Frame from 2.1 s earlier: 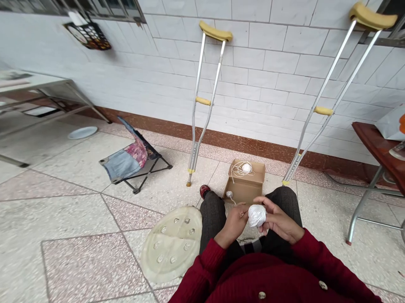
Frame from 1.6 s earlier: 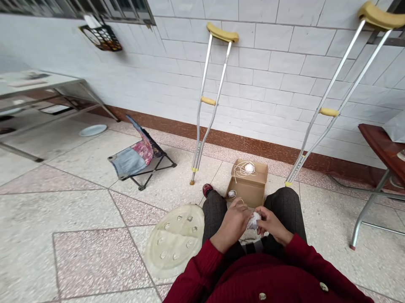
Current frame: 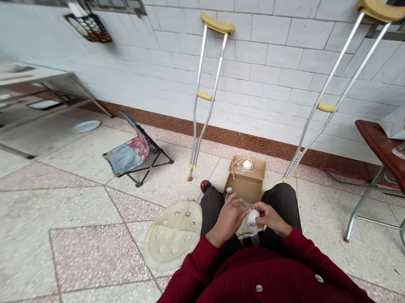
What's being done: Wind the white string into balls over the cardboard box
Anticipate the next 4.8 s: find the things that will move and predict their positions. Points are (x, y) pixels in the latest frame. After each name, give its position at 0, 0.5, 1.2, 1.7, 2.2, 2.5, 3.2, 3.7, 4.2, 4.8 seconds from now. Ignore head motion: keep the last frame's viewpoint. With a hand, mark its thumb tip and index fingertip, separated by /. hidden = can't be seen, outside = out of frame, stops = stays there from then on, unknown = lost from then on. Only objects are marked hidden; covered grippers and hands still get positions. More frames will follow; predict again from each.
large white string ball: (252, 217) (260, 189) (260, 179) (255, 201) (254, 200) (262, 197) (264, 196) (256, 212) (258, 195) (261, 184)
left hand: (251, 213)/(251, 218) (254, 215)/(253, 224) (255, 202)/(254, 212) (251, 190)/(252, 195) (251, 198)/(252, 203) (255, 199)/(254, 208) (256, 201)/(255, 210) (253, 198)/(253, 204) (254, 209)/(253, 217) (252, 213)/(249, 224)
right hand: (255, 220)/(253, 211) (262, 195)/(263, 188) (262, 185)/(261, 174) (259, 206)/(255, 196) (255, 205)/(254, 196) (264, 199)/(259, 191) (267, 198)/(264, 191) (259, 217)/(258, 208) (259, 200)/(262, 193) (263, 188)/(264, 183)

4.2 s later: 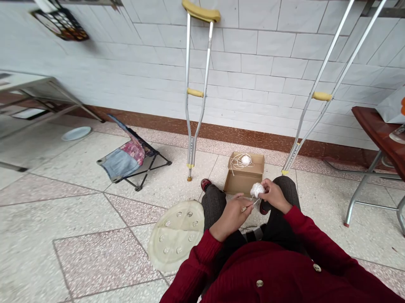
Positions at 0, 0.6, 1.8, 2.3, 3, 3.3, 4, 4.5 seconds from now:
large white string ball: (257, 190) (260, 179) (255, 207) (252, 205) (253, 201) (263, 190) (264, 177) (259, 196)
left hand: (254, 204)/(253, 212) (252, 208)/(250, 219) (252, 194)/(251, 202) (249, 198)/(247, 207) (250, 197)/(249, 205) (254, 199)/(253, 209) (258, 210)/(252, 222) (255, 199)/(254, 209)
right hand: (259, 195)/(261, 188) (262, 183)/(262, 178) (258, 213)/(256, 203) (255, 207)/(256, 198) (256, 203)/(257, 195) (266, 191)/(263, 185) (265, 183)/(270, 177) (264, 201)/(259, 185)

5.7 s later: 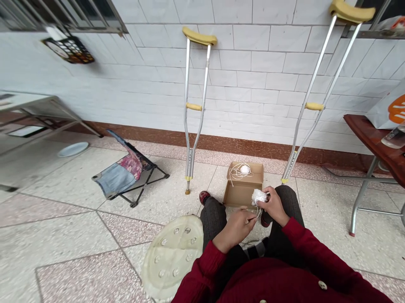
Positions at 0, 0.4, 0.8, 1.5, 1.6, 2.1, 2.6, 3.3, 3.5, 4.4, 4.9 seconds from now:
large white string ball: (259, 198) (257, 210) (264, 190) (264, 184) (259, 196) (262, 194) (253, 213) (252, 208) (258, 202) (256, 207) (255, 204)
left hand: (256, 218)/(252, 229) (249, 205)/(252, 214) (257, 219)/(254, 230) (256, 218)/(253, 229) (253, 213)/(253, 221) (256, 211)/(256, 221) (247, 200)/(250, 206) (247, 197)/(249, 202) (248, 197)/(251, 203) (250, 197)/(253, 204) (250, 203)/(250, 212)
right hand: (258, 200)/(263, 193) (263, 217)/(256, 205) (263, 197)/(268, 189) (264, 191)/(265, 182) (259, 202)/(261, 192) (267, 197)/(261, 188) (260, 219)/(254, 206) (258, 214)/(253, 202) (264, 208)/(256, 195) (265, 208)/(254, 198) (257, 211)/(256, 199)

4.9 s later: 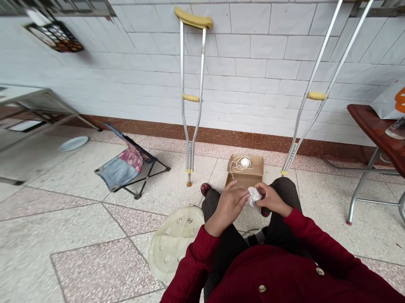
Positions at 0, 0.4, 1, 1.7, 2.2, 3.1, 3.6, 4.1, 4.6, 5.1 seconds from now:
large white string ball: (254, 196) (259, 180) (255, 201) (252, 213) (257, 164) (259, 178) (260, 174) (251, 200) (256, 179) (263, 175)
left hand: (248, 195)/(248, 203) (255, 202)/(255, 212) (249, 192)/(252, 198) (249, 193)/(250, 198) (253, 192)/(254, 201) (254, 198)/(252, 208) (253, 199)/(252, 209) (246, 186)/(247, 193) (253, 202)/(251, 213) (256, 203)/(254, 213)
right hand: (255, 202)/(255, 191) (263, 186)/(260, 170) (261, 205)/(253, 194) (260, 213)/(251, 202) (260, 169)/(261, 160) (258, 186)/(261, 175) (263, 179)/(261, 169) (258, 209)/(251, 193) (257, 188)/(256, 175) (263, 179)/(264, 171)

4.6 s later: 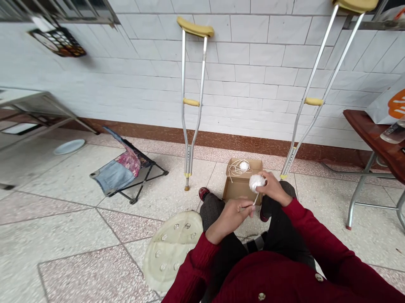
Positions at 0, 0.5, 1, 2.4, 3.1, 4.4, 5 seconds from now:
large white string ball: (257, 183) (263, 178) (255, 207) (251, 214) (251, 195) (254, 185) (256, 197)
left hand: (254, 205)/(252, 216) (257, 207)/(255, 217) (248, 197)/(249, 205) (245, 194)/(244, 204) (252, 211)/(249, 222) (259, 214)/(256, 227) (253, 206)/(254, 218)
right hand: (257, 191)/(256, 178) (264, 183)/(264, 174) (261, 212)/(254, 199) (256, 216)/(249, 208) (252, 200)/(251, 189) (259, 194)/(259, 180) (261, 201)/(258, 188)

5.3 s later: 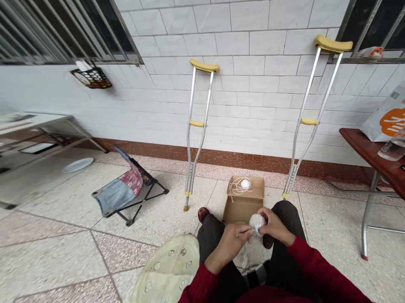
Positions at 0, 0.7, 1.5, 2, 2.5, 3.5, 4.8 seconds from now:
large white string ball: (257, 224) (256, 215) (255, 219) (257, 202) (257, 220) (259, 208) (258, 206)
left hand: (253, 231)/(252, 244) (254, 235)/(250, 247) (251, 218)/(249, 228) (256, 231)/(256, 245) (252, 218)/(254, 227) (256, 231)/(253, 244) (259, 239)/(257, 254)
right hand: (259, 229)/(257, 216) (258, 222)/(255, 208) (257, 222)/(256, 210) (260, 207)/(257, 192) (263, 223)/(256, 209) (259, 216)/(259, 202) (262, 211)/(260, 199)

